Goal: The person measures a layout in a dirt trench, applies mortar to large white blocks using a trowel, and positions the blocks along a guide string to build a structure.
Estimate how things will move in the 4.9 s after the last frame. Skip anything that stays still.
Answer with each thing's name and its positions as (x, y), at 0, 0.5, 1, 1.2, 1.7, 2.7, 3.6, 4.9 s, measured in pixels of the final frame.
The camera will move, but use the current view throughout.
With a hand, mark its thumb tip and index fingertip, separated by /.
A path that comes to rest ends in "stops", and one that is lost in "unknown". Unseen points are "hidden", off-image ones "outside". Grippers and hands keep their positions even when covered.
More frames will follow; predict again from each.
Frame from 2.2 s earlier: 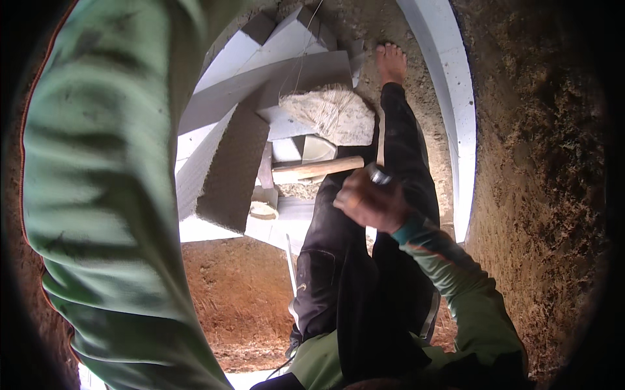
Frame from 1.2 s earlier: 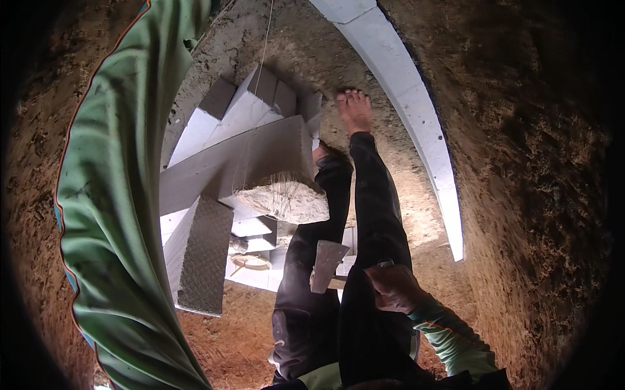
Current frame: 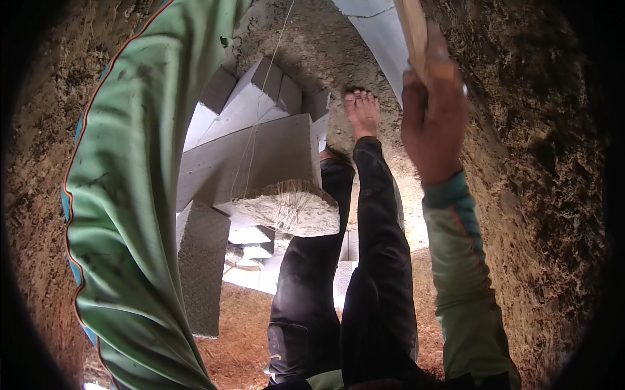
short wooden-handled sledge hammer: (415, 29) (402, 12) (396, 1) outside outside outside (345, 309) (334, 289)
left hand: outside outside outside outside outside outside (295, 324)/(282, 317) (404, 309)/(402, 300)
right hand: (412, 77)/(428, 40) (406, 19)/outside (405, 11)/outside (401, 15)/outside (399, 9)/outside (397, 17)/outside (382, 321)/(378, 300) (365, 290)/(360, 270)

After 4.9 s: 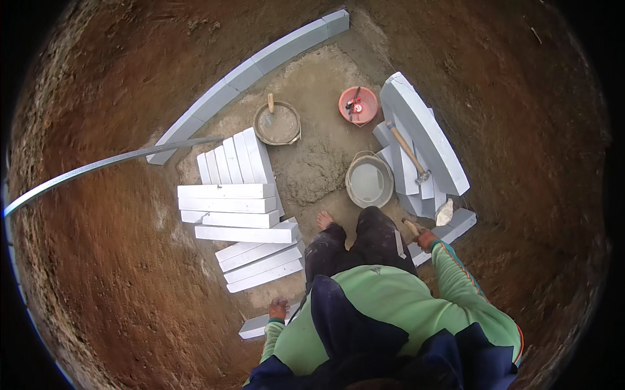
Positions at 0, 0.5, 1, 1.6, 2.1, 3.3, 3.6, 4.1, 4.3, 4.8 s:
short wooden-handled sledge hammer: (412, 228) (392, 187) (377, 139) (355, 87) (352, 65) (358, 99) stops
red tape measure: (357, 107) (357, 107) (357, 107) (357, 107) (357, 107) hidden hidden (349, 102) (347, 69) (355, 44)
left hand: (285, 301)/(283, 296) (266, 245)/(264, 242) (243, 103)/(243, 105) (272, 19)/(271, 24) (311, 41)/(319, 43) (297, 44)/(306, 47) (297, 45)/(308, 47) (302, 48)/(310, 50) (321, 47)/(327, 49) (345, 50)/(348, 54)
right hand: (411, 242)/(412, 238) (387, 211)/(383, 205) (355, 155)/(357, 158) (328, 119)/(327, 123) (326, 86)/(328, 93) (346, 121)/(345, 124) (342, 122)/(338, 127) (343, 115)/(342, 113) (338, 75)/(336, 76) (339, 40)/(356, 55)

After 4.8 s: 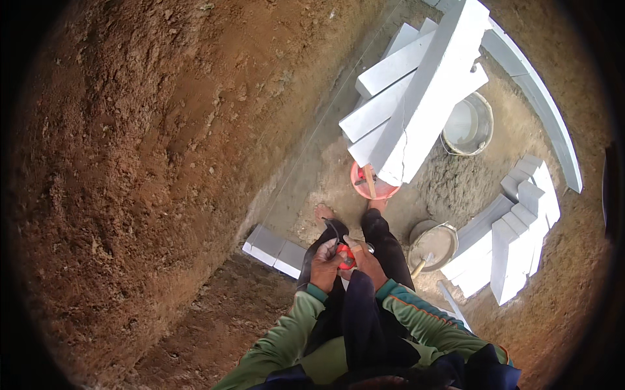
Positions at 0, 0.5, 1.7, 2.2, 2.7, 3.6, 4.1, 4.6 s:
red tape measure: (346, 256) (352, 249) (358, 239) (364, 182) (362, 177) (372, 258) (414, 269) (482, 180)
left hand: (344, 252)/(341, 240) (343, 245)/(341, 243) (297, 221)/(297, 216) (316, 262)/(308, 240) (316, 261)/(308, 240) (298, 216)/(291, 206) (322, 224)/(317, 200) (250, 262)/(241, 248)
right hand: (340, 273)/(348, 237) (348, 255)/(353, 232) (356, 251)/(357, 237) (361, 187)/(365, 177) (357, 181)/(361, 172) (365, 263)/(371, 252) (405, 271)/(412, 263) (475, 185)/(481, 174)

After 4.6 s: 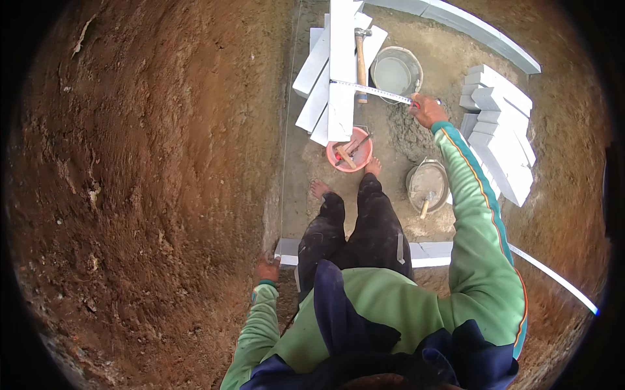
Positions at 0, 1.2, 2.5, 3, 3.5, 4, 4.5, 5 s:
red tape measure: (415, 103) (416, 104) (382, 225) (378, 209) (425, 235) (411, 223) (404, 214) (378, 201)
left hand: (278, 258)/(268, 251) (326, 263)/(318, 260) (308, 203)/(295, 181) (310, 219)/(300, 201) (291, 264)/(290, 263) (282, 235)/(283, 232) (290, 249)/(290, 247) (280, 250)/(278, 244)
right hand: (410, 110)/(412, 100) (415, 112)/(414, 102) (381, 220)/(388, 198) (374, 212)/(379, 197) (426, 217)/(421, 223) (406, 219)/(408, 214) (403, 199)/(405, 202) (381, 185)/(379, 193)

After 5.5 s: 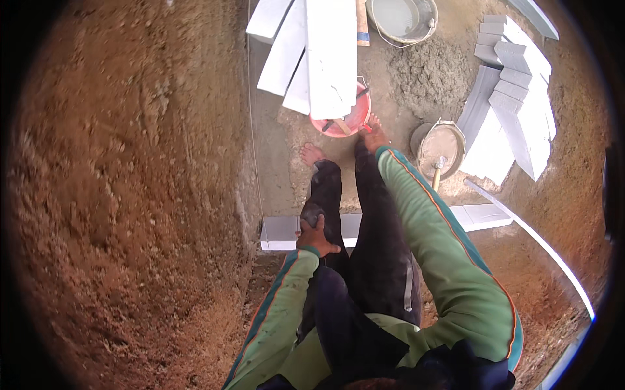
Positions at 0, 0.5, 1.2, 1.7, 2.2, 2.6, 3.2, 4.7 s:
red tape measure: (367, 128) (346, 112) (332, 104) stops
long hammer with blue-taped handle: (362, 18) (362, 18) (362, 18) outside (419, 26) (434, 43) (338, 102) (340, 100)
grey bucket of water: (402, 15) (402, 15) (402, 15) (402, 15) (402, 15) (402, 15) (402, 15) outside
long cracked white block: (332, 49) (332, 49) (332, 49) outside outside outside outside outside
left hand: (333, 253)/(312, 218) (341, 248)/(319, 215) (339, 109)/(258, 73) outside outside outside outside outside
right hand: (350, 134)/(357, 130) (349, 123)/(350, 118) (393, 111)/(400, 107) (346, 36)/(355, 30) (398, 68)/(401, 66) (398, 57)/(402, 59) (319, 142)/(323, 143) outside/(496, 3)

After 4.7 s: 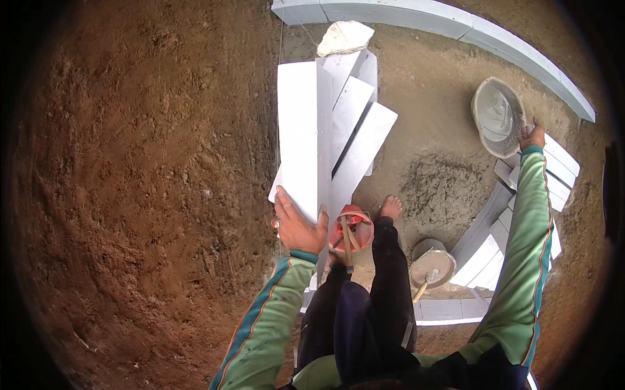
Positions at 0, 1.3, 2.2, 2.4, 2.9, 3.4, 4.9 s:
long cracked white block: (304, 156) (310, 143) (307, 176) (316, 203) (313, 201) (314, 203) (461, 179)
left hand: (324, 210)/(278, 189) (327, 220)/(280, 197) (334, 217)/(284, 196) (353, 306)/(326, 283) (338, 270)/(303, 254) (338, 268)/(307, 250) (450, 227)/(444, 226)
right hand: (539, 116)/(535, 123) (430, 20)/(433, 27) (346, 186)/(338, 151) (337, 179)/(333, 137) (298, 168)/(346, 130) (303, 183)/(347, 148) (465, 155)/(483, 136)

